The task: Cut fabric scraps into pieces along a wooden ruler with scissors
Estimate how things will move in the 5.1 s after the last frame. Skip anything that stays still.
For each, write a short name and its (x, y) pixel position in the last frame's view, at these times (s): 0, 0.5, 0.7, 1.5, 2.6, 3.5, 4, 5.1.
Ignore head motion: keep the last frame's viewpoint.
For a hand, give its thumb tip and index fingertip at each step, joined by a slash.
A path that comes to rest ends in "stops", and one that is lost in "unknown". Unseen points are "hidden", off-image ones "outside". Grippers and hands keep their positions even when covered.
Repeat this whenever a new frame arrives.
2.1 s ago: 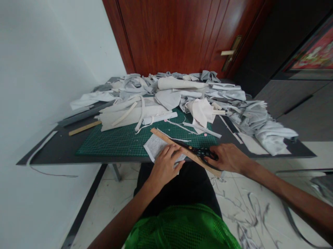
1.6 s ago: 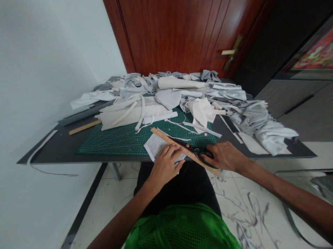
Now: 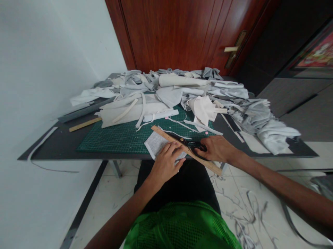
black scissors: (186, 142) (183, 140) (183, 139) (178, 137) (191, 127) (188, 123) stops
wooden ruler: (186, 149) (186, 149) (186, 149) (186, 149) (186, 149) (185, 149) (186, 148) (178, 146)
left hand: (184, 159)/(185, 149) (184, 159)/(186, 148) (184, 159)/(185, 148) (184, 159)/(185, 149) (183, 158)/(184, 148) (177, 159)/(182, 148) (176, 159)/(181, 146) (156, 151)/(158, 141)
right hand: (196, 148)/(206, 151) (192, 146)/(202, 148) (193, 145)/(202, 147) (187, 142)/(196, 142) (201, 132)/(209, 130) (195, 133)/(195, 129) (197, 157)/(192, 149) (191, 155)/(182, 147)

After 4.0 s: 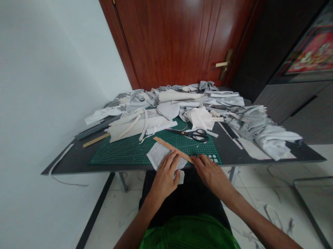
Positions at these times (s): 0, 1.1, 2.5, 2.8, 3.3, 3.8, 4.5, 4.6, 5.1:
wooden ruler: (186, 157) (178, 156) (178, 141) (178, 140) (178, 141) (172, 137) (162, 145) stops
light grey fabric piece: (163, 158) (165, 161) (167, 150) stops
left hand: (177, 169)/(181, 156) (158, 161)/(160, 152) (160, 147)/(162, 140) (160, 147)/(163, 140) (160, 147)/(162, 140) (160, 147)/(164, 140) (162, 150)/(166, 141) (162, 150)/(166, 141) (155, 150)/(164, 143)
right hand: (198, 166)/(192, 159) (191, 165)/(183, 157) (193, 150)/(189, 142) (194, 151)/(189, 143) (193, 150)/(189, 143) (192, 150)/(188, 141) (180, 153)/(175, 146) stops

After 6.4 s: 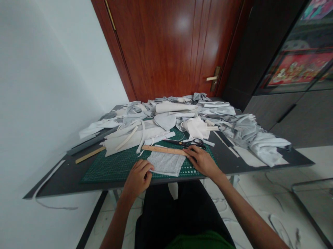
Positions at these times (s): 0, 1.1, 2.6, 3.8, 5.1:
wooden ruler: (170, 151) (171, 158) (172, 159) (174, 161) (175, 162)
light grey fabric piece: (166, 161) (168, 160) (169, 152) stops
left hand: (148, 171)/(153, 172) (150, 169)/(155, 161) (165, 153)/(171, 149) (159, 153)/(170, 148) (157, 159)/(160, 160)
right hand: (188, 156)/(182, 150) (184, 161)/(179, 158) (179, 157)/(172, 155) (182, 160)/(174, 158) (184, 163)/(179, 161)

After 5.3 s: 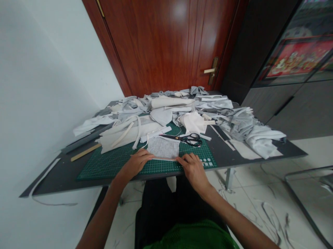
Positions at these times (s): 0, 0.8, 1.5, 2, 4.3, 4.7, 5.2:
black scissors: (182, 138) (182, 138) (182, 138) (181, 139) (207, 158) (206, 159) (203, 158)
left hand: (150, 158)/(155, 159) (153, 171)/(157, 159) (171, 176)/(175, 162) (165, 173)/(175, 163) (168, 173)/(176, 165) stops
right hand: (183, 163)/(174, 159) (181, 172)/(173, 162) (181, 173)/(174, 165) (193, 141)/(191, 137) (214, 163)/(227, 165) (214, 166)/(229, 163) (212, 166)/(224, 163)

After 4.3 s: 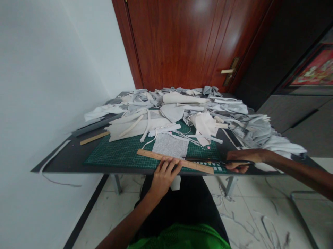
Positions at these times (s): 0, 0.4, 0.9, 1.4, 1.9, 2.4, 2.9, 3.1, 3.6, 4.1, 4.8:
black scissors: (216, 162) (215, 163) (212, 161) (212, 165) (212, 163) (209, 163) (208, 163) (208, 163) (215, 161) (223, 153) (225, 146)
right hand: (225, 168)/(237, 172) (224, 171)/(239, 171) (221, 171)/(235, 169) (221, 170)/(234, 167) (220, 170)/(236, 165) (219, 166)/(230, 167) (219, 166)/(229, 167) (219, 166)/(229, 167) (226, 164)/(236, 164) (235, 154)/(237, 153) (184, 155)/(183, 156)

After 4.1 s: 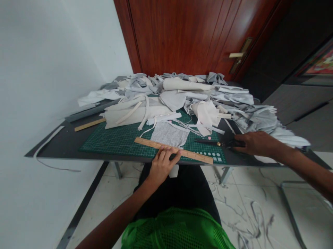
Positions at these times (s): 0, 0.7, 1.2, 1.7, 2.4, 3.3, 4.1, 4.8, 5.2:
black scissors: (223, 144) (227, 137) stops
wooden ruler: (174, 150) (175, 150) (173, 150) (171, 150) (170, 151) (196, 129) (171, 139) (166, 144) (166, 145)
left hand: (171, 158)/(180, 152) (170, 159)/(180, 152) (170, 159)/(180, 152) (170, 159)/(178, 151) (162, 151)/(165, 149) (164, 139)/(171, 136) (168, 155)/(175, 149) (167, 160)/(176, 151) (168, 160)/(175, 152)
right hand: (235, 146)/(238, 144) (184, 145)/(182, 145) (189, 139)/(187, 140) (189, 152)/(185, 152) (185, 161)/(182, 151) (214, 147)/(210, 148) (182, 146)/(178, 145) (183, 150)/(176, 149) (181, 150)/(175, 150)

